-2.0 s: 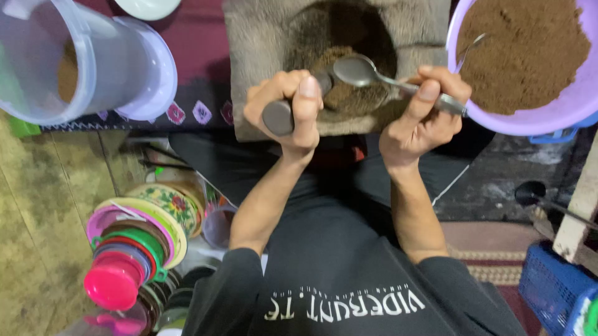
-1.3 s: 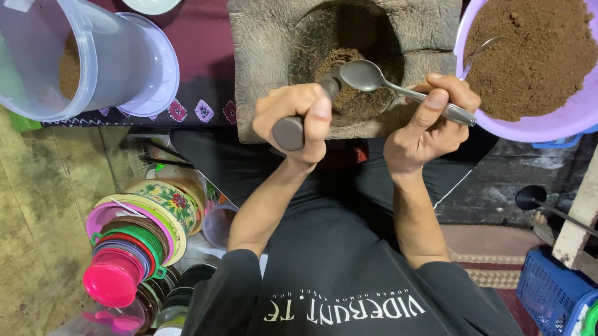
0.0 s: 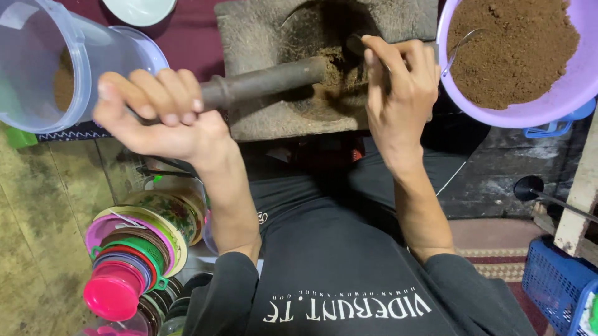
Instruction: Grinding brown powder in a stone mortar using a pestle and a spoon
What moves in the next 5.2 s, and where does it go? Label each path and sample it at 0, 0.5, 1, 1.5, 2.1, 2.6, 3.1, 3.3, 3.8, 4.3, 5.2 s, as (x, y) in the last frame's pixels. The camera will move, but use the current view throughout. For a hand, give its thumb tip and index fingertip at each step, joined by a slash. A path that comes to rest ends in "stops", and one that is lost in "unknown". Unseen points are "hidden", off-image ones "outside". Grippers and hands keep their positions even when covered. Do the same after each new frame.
dark cylindrical pestle: (245, 86) (225, 87) (223, 86) (230, 86) (235, 84) (239, 88) (234, 88) stops
metal spoon: (370, 50) (377, 58) (332, 78) (352, 75) (328, 80) (355, 55) (346, 67) (340, 69) (336, 70) (338, 89) (343, 83)
left hand: (107, 90)/(149, 113) (99, 97)/(128, 114) (106, 104)/(133, 120) (122, 98)/(143, 113) (124, 95)/(147, 111) (124, 98)/(150, 115) (118, 101)/(149, 118) (114, 101)/(145, 116) (114, 104)/(147, 118) (117, 103)/(151, 118) (120, 105)/(148, 119)
right hand: (370, 51)/(367, 37) (399, 59)/(394, 52) (342, 83)/(340, 80) (375, 74)/(370, 72) (341, 70)/(338, 76) (351, 52)/(347, 49) (346, 72)/(338, 60) (342, 72)/(335, 66) (342, 76)/(337, 66) (338, 89)/(336, 83) (342, 85)/(344, 80)

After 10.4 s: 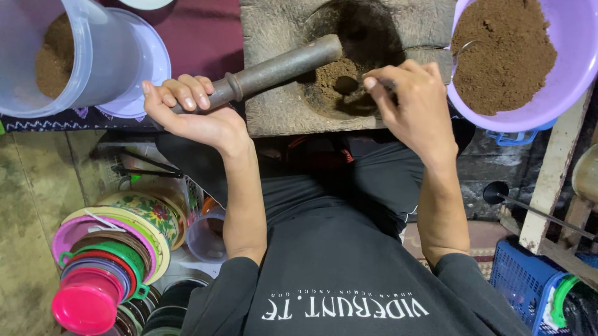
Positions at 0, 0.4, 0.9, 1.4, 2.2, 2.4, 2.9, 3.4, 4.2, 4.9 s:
right hand: (367, 83)/(369, 79) (370, 79)/(366, 80) (370, 78)/(368, 77) (374, 78)/(369, 77) (377, 80)/(370, 80) (379, 80)/(371, 81) (373, 80)/(365, 80) (370, 81)/(363, 83) (375, 82)/(370, 84) (368, 83)/(366, 85)

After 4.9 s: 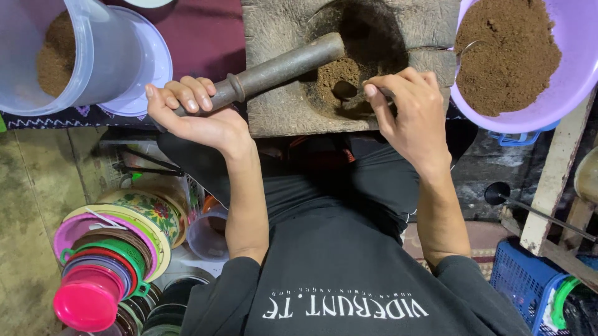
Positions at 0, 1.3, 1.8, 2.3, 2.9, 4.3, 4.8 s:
dark cylindrical pestle: (263, 77) (291, 50) (359, 41) (384, 25) (384, 43) (373, 63) (371, 55)
metal spoon: (365, 91) (414, 62) (446, 58) (447, 59) (447, 66) (443, 69) (435, 66)
left hand: (147, 92)/(173, 111) (199, 42)/(220, 80) (341, 17)/(332, 57) (353, 34)/(328, 73) (371, 32)/(353, 78) (363, 53)/(348, 96) (362, 48)/(350, 93)
right hand: (371, 85)/(368, 87) (441, 61)/(421, 61) (486, 75)/(461, 69) (487, 77)/(460, 70) (482, 80)/(452, 73) (481, 76)/(450, 70) (470, 72)/(443, 68)

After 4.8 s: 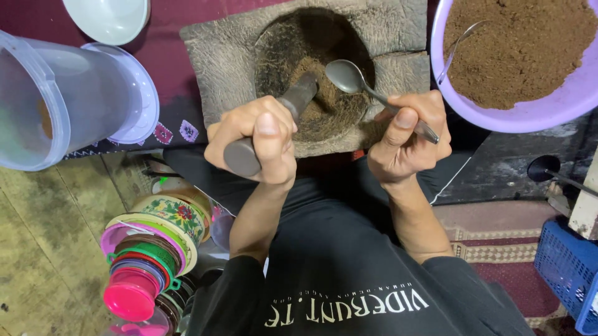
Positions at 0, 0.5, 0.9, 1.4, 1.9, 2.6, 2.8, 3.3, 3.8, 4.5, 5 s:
dark cylindrical pestle: (288, 108) (270, 119) (283, 112) (274, 119) (275, 115) (272, 116) (268, 132) (281, 118) (257, 137) (255, 141) (274, 124)
left hand: (270, 108)/(274, 148) (281, 148)/(263, 176) (278, 116)/(273, 150) (268, 144)/(267, 169) (264, 112)/(259, 148) (255, 117)/(257, 152) (262, 147)/(255, 174) (300, 146)/(285, 161) (262, 175)/(253, 193) (252, 177)/(253, 195) (281, 137)/(272, 166)
right hand: (415, 109)/(392, 97) (409, 108)/(391, 98) (409, 107)/(389, 99) (407, 107)/(389, 97) (404, 108)/(386, 98) (405, 106)/(387, 97) (399, 110)/(382, 100) (407, 105)/(387, 97) (396, 108)/(380, 99) stops

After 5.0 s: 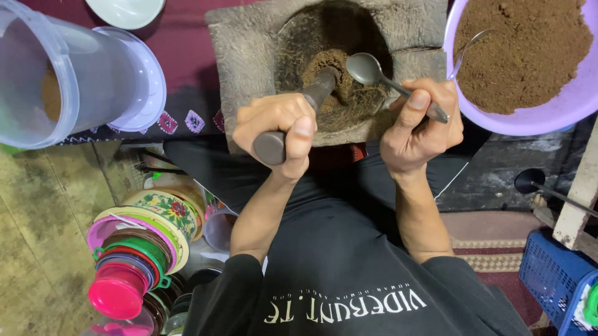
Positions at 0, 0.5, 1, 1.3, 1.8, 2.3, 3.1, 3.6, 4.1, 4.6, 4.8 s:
dark cylindrical pestle: (307, 101) (290, 104) (285, 105) (285, 111) (301, 110) (301, 100) (297, 110) (304, 110) (306, 106) (298, 119) (307, 105)
left hand: (316, 112)/(299, 145) (292, 151)/(283, 171) (269, 113)/(268, 144) (287, 130)/(279, 161) (298, 121)/(287, 152) (301, 116)/(287, 144) (291, 144)/(287, 167) (288, 127)/(285, 155) (293, 136)/(295, 158) (283, 160)/(282, 176) (303, 121)/(296, 150)

